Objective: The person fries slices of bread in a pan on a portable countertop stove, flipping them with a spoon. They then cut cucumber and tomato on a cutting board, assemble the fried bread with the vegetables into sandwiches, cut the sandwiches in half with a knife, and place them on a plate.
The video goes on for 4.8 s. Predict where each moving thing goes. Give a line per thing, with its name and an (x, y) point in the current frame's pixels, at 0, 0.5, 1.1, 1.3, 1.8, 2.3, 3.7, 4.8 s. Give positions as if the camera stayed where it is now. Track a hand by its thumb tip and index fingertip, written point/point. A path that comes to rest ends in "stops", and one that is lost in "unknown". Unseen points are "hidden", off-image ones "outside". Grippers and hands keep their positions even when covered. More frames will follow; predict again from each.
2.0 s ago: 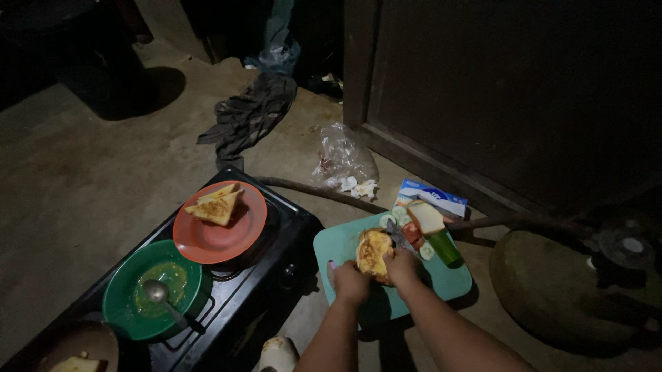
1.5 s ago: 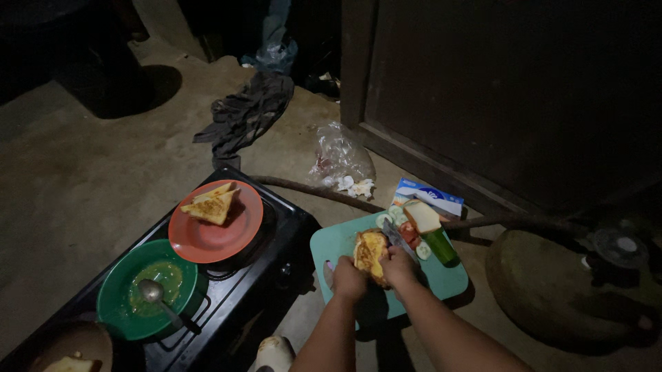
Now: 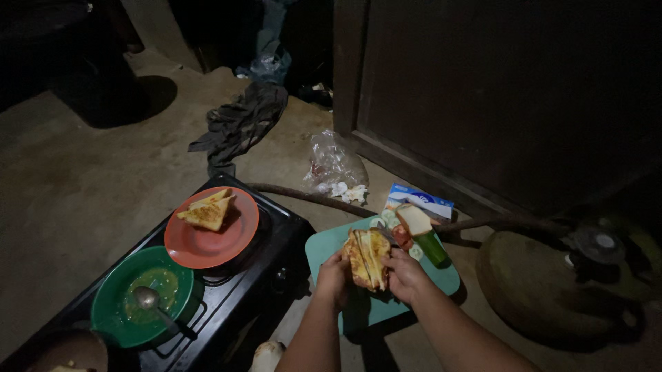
toasted sandwich halves: (367, 258) (366, 259) (364, 256) (365, 255) (370, 249) (365, 234) (345, 226) (241, 189)
left hand: (348, 258)/(355, 246) (347, 255)/(359, 246) (350, 253)/(362, 246) (356, 249)/(367, 242) (358, 246)/(362, 233) (357, 242)/(347, 220) (336, 247)/(317, 201) (237, 208)/(219, 188)
right hand: (383, 253)/(374, 246) (384, 257)/(373, 253) (376, 255)/(370, 248) (377, 255)/(373, 246) (383, 239)/(376, 238) (364, 257)/(376, 225) (362, 248)/(369, 218) (263, 202)/(258, 175)

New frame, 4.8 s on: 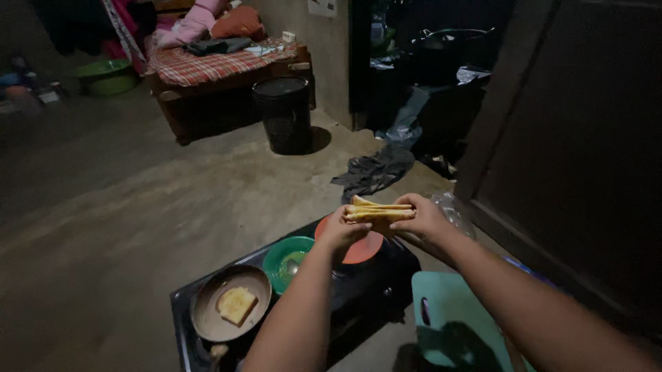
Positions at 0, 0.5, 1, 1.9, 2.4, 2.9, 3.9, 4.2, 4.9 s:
toasted sandwich halves: (379, 213) (355, 224) (351, 243) (351, 251) (351, 250) (345, 249) (347, 238) stops
left hand: (371, 226)/(361, 209) (349, 233)/(337, 215) (346, 254)/(331, 238) (337, 254)/(329, 239) (339, 251)/(328, 233) (326, 257)/(313, 245) (272, 253)/(255, 248) (269, 277)/(251, 271) (260, 269)/(244, 263)
right hand: (392, 227)/(393, 207) (365, 230)/(367, 216) (359, 254)/(360, 240) (358, 262)/(361, 250) (359, 258)/(363, 245) (359, 238)/(365, 229) (299, 237)/(302, 230) (284, 260)/(290, 253) (275, 271)/(281, 267)

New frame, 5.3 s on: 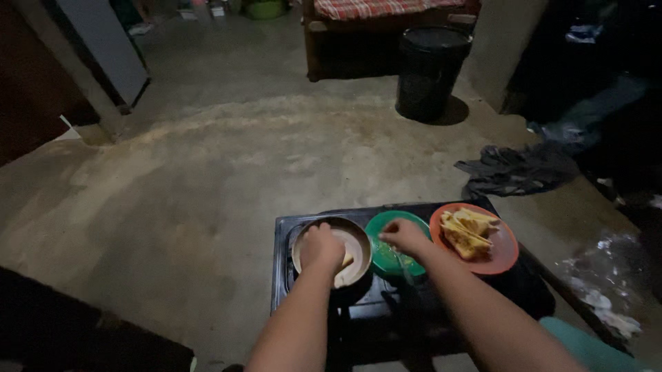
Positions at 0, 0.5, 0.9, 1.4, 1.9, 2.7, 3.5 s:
metal spoon: (401, 263) (399, 250) (395, 246) (400, 253) (396, 260) (347, 251) (360, 246)
left hand: (335, 240)/(330, 231) (318, 244)/(315, 239) (322, 248)/(314, 241) (318, 245)/(311, 239) (315, 246)/(307, 238) stops
right hand: (374, 235)/(381, 233) (405, 262)/(406, 264) (418, 250)/(417, 250) (413, 254)/(418, 254) (405, 266)/(407, 262) (368, 252)/(364, 248) (377, 254)/(376, 251)

